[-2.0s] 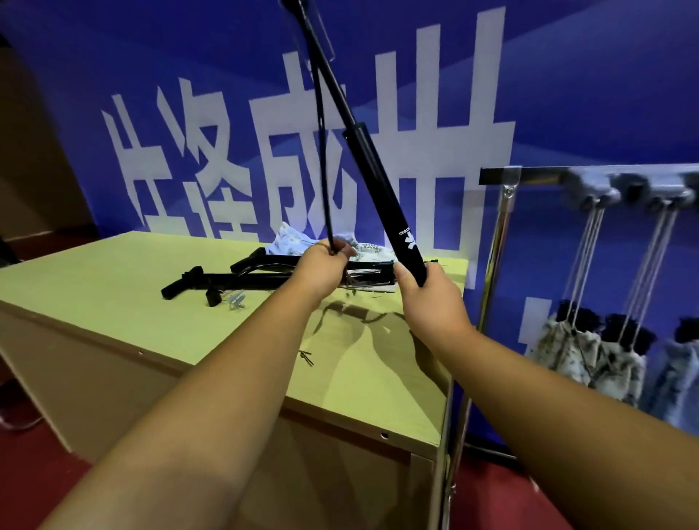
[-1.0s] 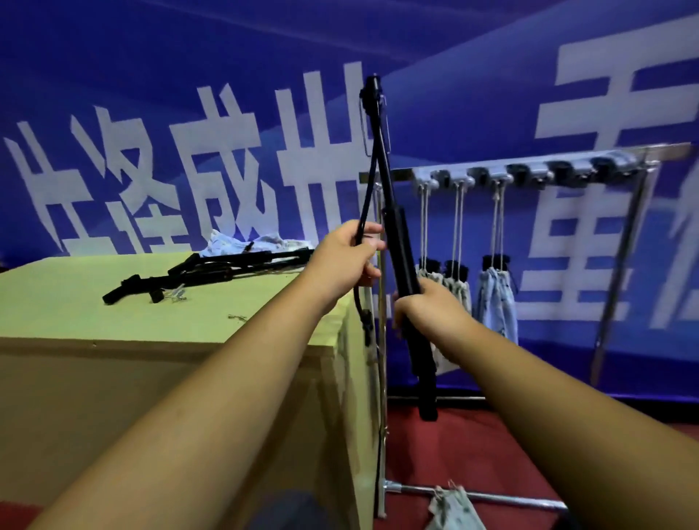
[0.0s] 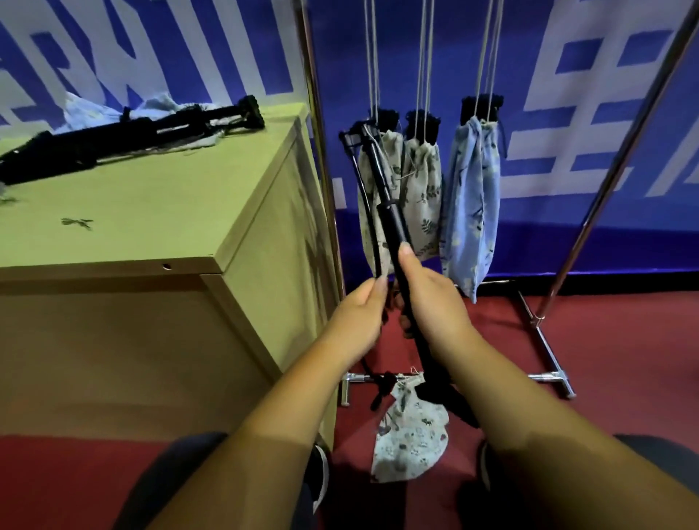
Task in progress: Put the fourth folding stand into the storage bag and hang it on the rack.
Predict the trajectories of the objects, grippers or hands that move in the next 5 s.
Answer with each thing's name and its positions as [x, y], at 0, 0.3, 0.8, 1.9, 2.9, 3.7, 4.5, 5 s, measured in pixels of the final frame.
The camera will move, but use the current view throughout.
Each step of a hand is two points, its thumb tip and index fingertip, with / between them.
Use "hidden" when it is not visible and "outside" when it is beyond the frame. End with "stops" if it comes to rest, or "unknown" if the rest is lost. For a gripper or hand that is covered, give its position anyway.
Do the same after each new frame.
black folding stand (pump-like tube with hose): [403, 262] [410, 272] [388, 273] [413, 299] [445, 257] [436, 263] [390, 288] [422, 278]
left hand: [384, 273]/[399, 288] [398, 303]/[398, 325] [338, 269]/[305, 236] [370, 245]/[355, 254] [423, 343]/[430, 330] [428, 375]/[436, 345] [429, 380]/[422, 369] [439, 379]/[413, 347]
right hand: [404, 245]/[403, 295] [407, 253]/[417, 299] [384, 269]/[398, 303] [392, 300]/[405, 303] [455, 226]/[428, 244] [453, 226]/[420, 261] [385, 290]/[381, 299] [401, 301]/[408, 300]

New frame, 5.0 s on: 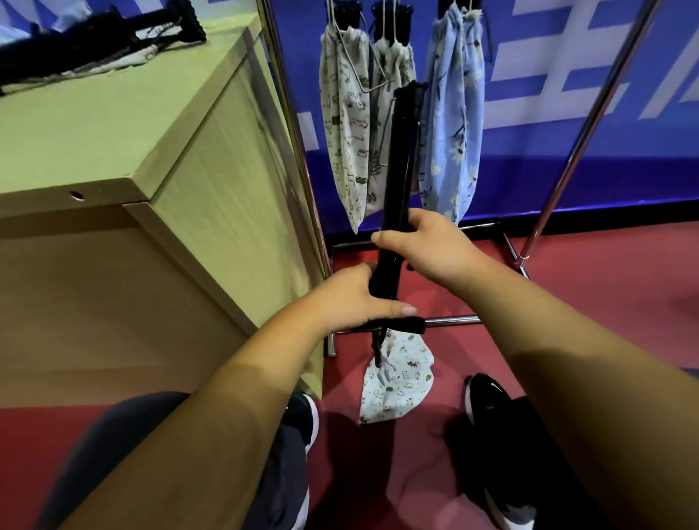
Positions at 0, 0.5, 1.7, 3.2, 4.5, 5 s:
black folding stand (pump-like tube with hose): [398, 208] [404, 230] [515, 314] [443, 327] [436, 270] [431, 307]
white patterned drawstring bag: [398, 377] [398, 377] [398, 377] [402, 373] [409, 365] [377, 346]
left hand: [418, 314]/[391, 286] [390, 341]/[380, 325] [410, 357]/[415, 334] [379, 423]/[374, 424] [414, 329]/[414, 303] [362, 305]/[391, 266]
right hand: [375, 235]/[383, 235] [389, 261]/[394, 251] [453, 334]/[441, 336] [460, 334]/[457, 330] [415, 277]/[417, 275] [382, 253]/[388, 251]

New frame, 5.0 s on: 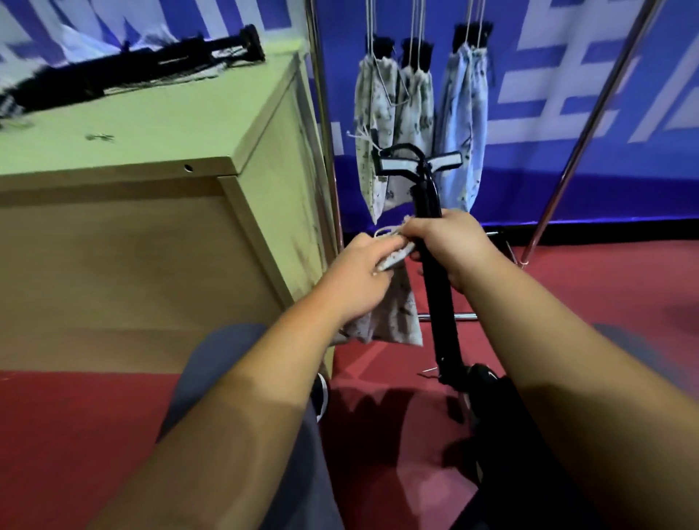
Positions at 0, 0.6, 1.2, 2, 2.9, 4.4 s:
black folding stand (pump-like tube with hose): [437, 273] [424, 261] [426, 253] [436, 279] [426, 269] [455, 295]
white patterned drawstring bag: [391, 306] [386, 280] [357, 296] [372, 262] [354, 262] [350, 271]
left hand: [381, 271]/[406, 242] [384, 257]/[382, 220] [376, 241]/[372, 236] [359, 243]/[349, 234] [346, 213]/[350, 228] [329, 203]/[334, 219]
right hand: [400, 229]/[405, 229] [387, 227]/[391, 233] [392, 224]/[397, 225] [392, 235]/[401, 244] [395, 243]/[398, 246] [408, 280]/[419, 283]

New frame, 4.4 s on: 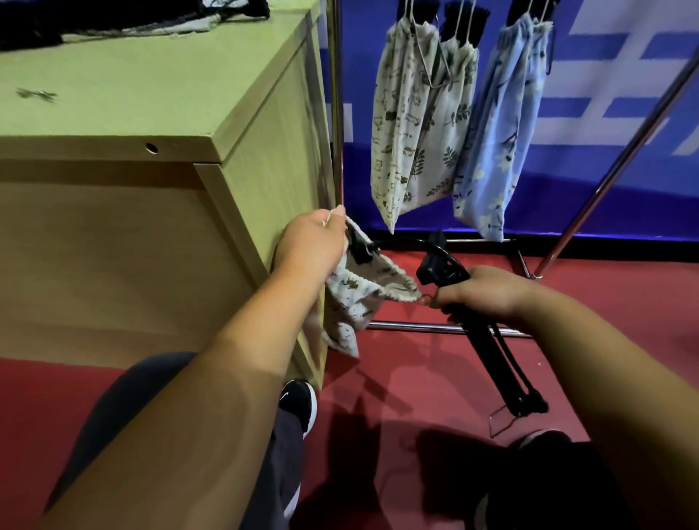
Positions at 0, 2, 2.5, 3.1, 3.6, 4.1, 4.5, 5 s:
black folding stand (pump-like tube with hose): [483, 328] [446, 300] [413, 236] [412, 241] [441, 252] [432, 260] [437, 253] [443, 254]
white patterned drawstring bag: [358, 290] [394, 320] [382, 322] [385, 324] [409, 309] [400, 307] [405, 312] [397, 291]
left hand: [338, 204]/[343, 224] [411, 296]/[438, 275] [412, 267]/[413, 255] [417, 281]/[412, 272] [385, 252]/[384, 258] [382, 240]/[369, 260] [369, 228]/[358, 246] [373, 208]/[370, 212]
right hand: [426, 303]/[438, 307] [427, 274]/[415, 280] [429, 261]/[440, 279] [444, 243]/[437, 260] [449, 246]/[442, 260] [441, 266]/[436, 273] [446, 249]/[456, 266] [445, 248]/[463, 267]

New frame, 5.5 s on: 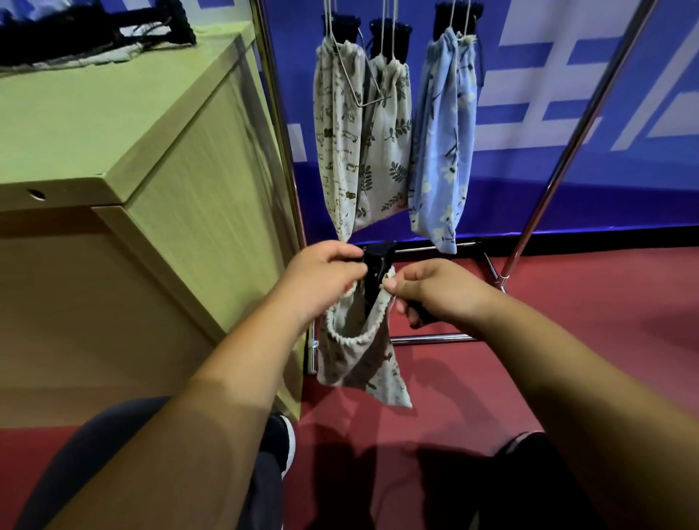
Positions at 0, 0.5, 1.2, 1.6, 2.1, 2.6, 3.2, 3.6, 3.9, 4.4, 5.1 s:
black folding stand (pump-like tube with hose): [374, 279] [364, 303] [377, 308] [385, 309] [377, 303] [374, 305] [385, 311] [396, 304] [405, 281] [399, 255] [395, 295]
white patterned drawstring bag: [360, 348] [366, 376] [390, 363] [399, 362] [384, 335] [378, 338] [376, 337] [378, 331] [365, 307] [387, 323] [394, 345]
left hand: [363, 266]/[363, 254] [383, 296]/[353, 281] [383, 293]/[364, 287] [399, 275]/[371, 301] [387, 280]/[355, 306] [384, 288]/[354, 321] [349, 282]/[360, 266] [357, 243]/[366, 257] [325, 201]/[353, 242] [255, 175]/[298, 214] [391, 226]/[363, 279]
right hand: [386, 285]/[396, 301] [380, 298]/[396, 316] [401, 299]/[412, 313] [414, 289]/[423, 301] [421, 263]/[432, 277] [404, 218]/[412, 235] [402, 259]/[384, 230] [412, 213]/[398, 220] [468, 197]/[426, 215] [505, 212]/[461, 234] [441, 206]/[447, 258]

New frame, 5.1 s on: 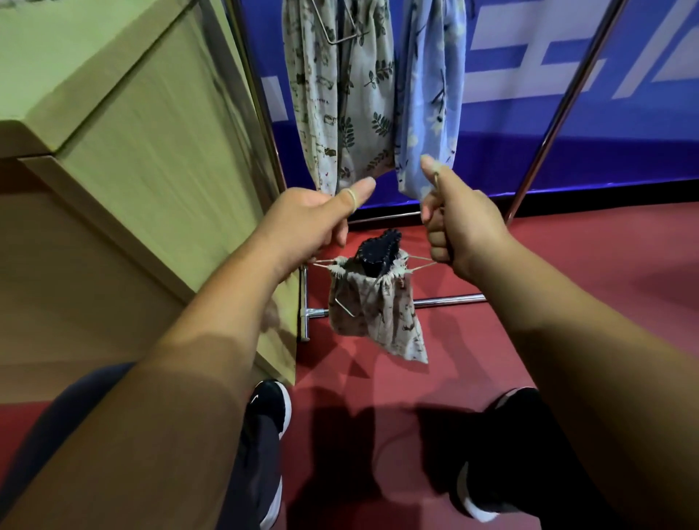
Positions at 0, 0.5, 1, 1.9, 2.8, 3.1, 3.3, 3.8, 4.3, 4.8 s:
black folding stand (pump-like tube with hose): [377, 255] [373, 266] [379, 264] [394, 301] [474, 276] [539, 181] [592, 97] outside outside outside
white patterned drawstring bag: [377, 306] [355, 326] [377, 303] [385, 337] [442, 355] [502, 305] [550, 252] [584, 75] outside [503, 61]
left hand: [370, 178]/[343, 239] [350, 166]/[331, 230] [365, 179]/[351, 214] [377, 244]/[393, 234] [489, 174]/[482, 198] [583, 27]/[581, 44] outside outside outside outside
right hand: [425, 156]/[432, 213] [406, 174]/[422, 227] [414, 143]/[425, 194] [394, 214]/[384, 217] [524, 143]/[519, 161] outside outside outside outside outside

